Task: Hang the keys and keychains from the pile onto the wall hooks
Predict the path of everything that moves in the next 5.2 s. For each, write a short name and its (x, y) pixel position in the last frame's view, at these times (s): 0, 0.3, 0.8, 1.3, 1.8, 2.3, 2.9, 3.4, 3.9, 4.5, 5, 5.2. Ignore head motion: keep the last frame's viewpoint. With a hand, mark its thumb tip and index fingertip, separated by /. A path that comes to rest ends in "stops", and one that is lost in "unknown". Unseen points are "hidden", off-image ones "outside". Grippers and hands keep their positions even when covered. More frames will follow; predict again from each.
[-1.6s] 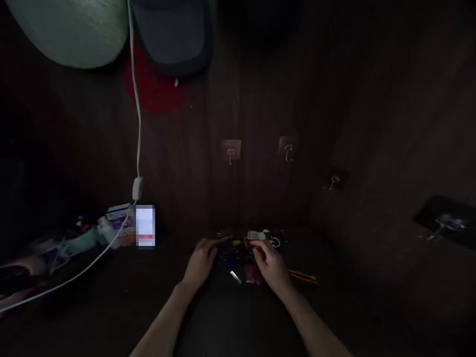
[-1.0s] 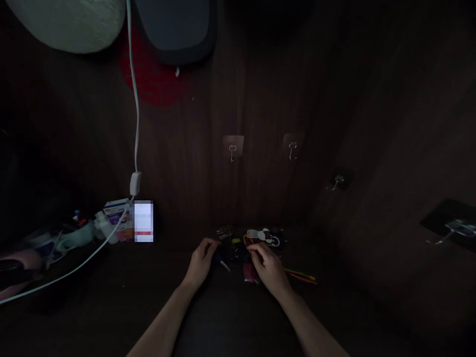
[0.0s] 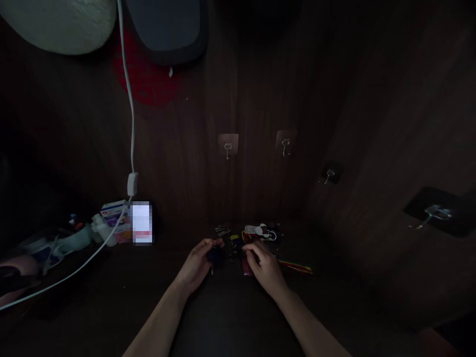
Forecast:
blue-headed keys on a ring: (216, 257) (229, 262) (237, 259) (238, 255) (239, 230) (227, 174) stops
keys with orange beaded lanyard: (291, 266) (291, 266) (291, 266) (291, 266) (291, 266) (291, 266) (291, 266) (291, 266) (291, 266) (291, 266) (317, 273) (317, 274)
left hand: (214, 241)/(215, 244) (232, 255)/(233, 258) (231, 250)/(237, 248) (232, 250)/(239, 260) (226, 244)/(233, 249) (229, 247)/(233, 250) unknown
right hand: (249, 251)/(243, 252) (236, 258)/(234, 263) (243, 245)/(244, 254) (246, 241)/(244, 250) (248, 217)/(245, 223) (234, 159)/(231, 164) (229, 162)/(227, 168) (235, 197)/(233, 200) (250, 236)/(246, 240) (259, 239)/(255, 242) (277, 237)/(274, 239) (277, 234)/(274, 236)

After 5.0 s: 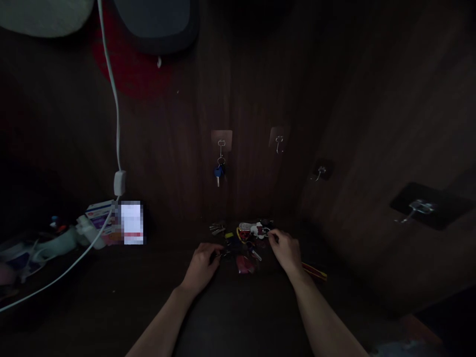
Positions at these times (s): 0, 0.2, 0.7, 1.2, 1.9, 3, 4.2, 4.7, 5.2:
blue-headed keys on a ring: (219, 172) (219, 172) (219, 172) (219, 172) (219, 172) (219, 172) (219, 172) (219, 172) (223, 161)
dark blue fob keychain: hidden hidden (235, 246) (238, 246) (231, 244) hidden (249, 233) (238, 167) (241, 154)
keys with orange beaded lanyard: (309, 269) (309, 269) (294, 261) stops
left hand: (217, 259)/(225, 251) (211, 262)/(223, 253) (210, 255)/(218, 245) (209, 251)/(215, 244) (220, 242)/(222, 247) (205, 238)/(205, 241) (201, 244)/(206, 246) stops
right hand: (270, 234)/(268, 236) (270, 231)/(268, 233) (242, 245)/(234, 236) (243, 241)/(242, 242) (238, 237)/(238, 243) (236, 254)/(230, 251) (246, 221)/(243, 225) (226, 162)/(228, 161) (227, 151)/(228, 154)

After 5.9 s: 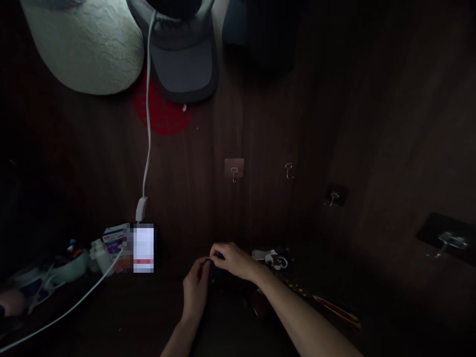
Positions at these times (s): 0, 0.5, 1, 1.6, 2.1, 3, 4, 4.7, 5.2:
blue-headed keys on a ring: hidden hidden hidden hidden hidden (219, 276) (241, 277) (241, 260) (242, 247)
dark blue fob keychain: (219, 256) (246, 179) (238, 179) (233, 185) (233, 190) (233, 197) stops
left hand: (209, 263)/(212, 261) (220, 268)/(223, 270) (219, 266)/(223, 269) (219, 266)/(224, 269) (219, 267)/(223, 269) (218, 262)/(223, 263) (215, 260)/(213, 263) (220, 266)/(223, 258) (225, 268)/(227, 263)
right hand: (212, 260)/(211, 264) (239, 177)/(242, 171) (242, 177)/(243, 174) (235, 186)/(229, 181) (235, 191)/(235, 174) (225, 265)/(219, 260) (239, 256)/(242, 265) (228, 278)/(218, 272) (237, 229)/(233, 231)

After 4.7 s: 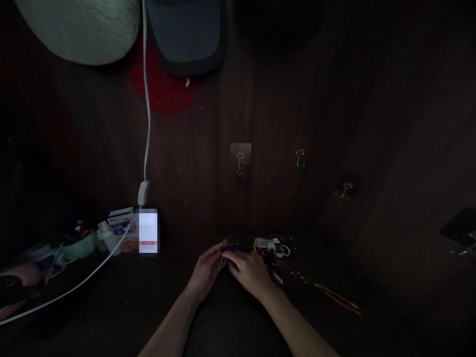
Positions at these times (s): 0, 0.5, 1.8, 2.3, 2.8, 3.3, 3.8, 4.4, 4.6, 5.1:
blue-headed keys on a ring: (244, 247) (245, 235) (250, 221) (243, 252) (236, 258) (224, 257) (226, 261) (240, 212) (244, 190) (238, 184)
left hand: (223, 251)/(226, 244) (227, 253)/(230, 249) (229, 255)/(232, 252) (223, 249)/(224, 245) (231, 257)/(231, 255) (220, 247)/(222, 254) (225, 250)/(226, 255) stops
right hand: (230, 262)/(220, 256) (241, 217)/(237, 218) (247, 201)/(242, 205) (250, 234)/(242, 234) (246, 244)/(237, 236) (236, 251)/(231, 250) (230, 256)/(229, 258) (249, 199)/(247, 203) (249, 176)/(248, 180) (243, 170)/(242, 173)

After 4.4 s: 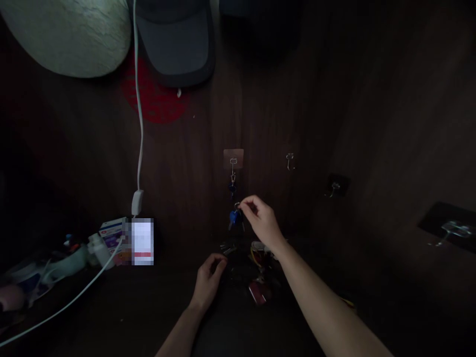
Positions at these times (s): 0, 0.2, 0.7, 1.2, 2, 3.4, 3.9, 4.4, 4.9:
blue-headed keys on a ring: (235, 217) (238, 195) (233, 189) stops
red tag keychain with metal clasp: (258, 293) (258, 293) (258, 293) (258, 293) (258, 293) (253, 286) (255, 289) (265, 278) (259, 285)
left hand: (226, 260)/(228, 263) (226, 259)/(227, 262) (225, 258)/(226, 262) (224, 258)/(225, 261) (222, 261)/(224, 257) (231, 263)/(231, 266) (236, 266)/(235, 272) (236, 265)/(235, 272) (239, 273)/(238, 266)
right hand: (243, 204)/(241, 207) (242, 181)/(241, 185) (236, 175)/(235, 178) (240, 192)/(239, 196) (273, 249)/(269, 251) (249, 268)/(241, 261) (249, 262)/(248, 269) (263, 251)/(261, 258) (251, 263)/(248, 261)

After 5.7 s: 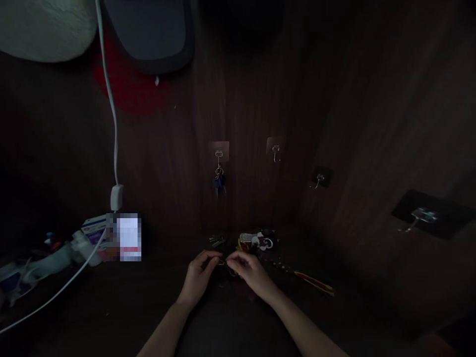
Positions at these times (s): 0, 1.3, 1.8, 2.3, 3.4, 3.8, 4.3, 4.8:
red tag keychain with metal clasp: (234, 272) (279, 187) (274, 187) stops
red tag on a key ring: hidden (233, 286) (233, 286) (233, 286) (223, 274) (232, 273) (272, 223) (282, 182)
left hand: (219, 258)/(222, 257) (215, 251)/(218, 251) (215, 251)/(217, 251) (216, 256)/(218, 253) (216, 259)/(219, 264) (225, 262)/(227, 268) stops
right hand: (228, 262)/(227, 264) (276, 172)/(273, 176) (285, 189)/(273, 191) (274, 217)/(270, 218) (233, 266)/(226, 264) (233, 258)/(233, 263) (275, 211)/(274, 215) (285, 156)/(285, 161)

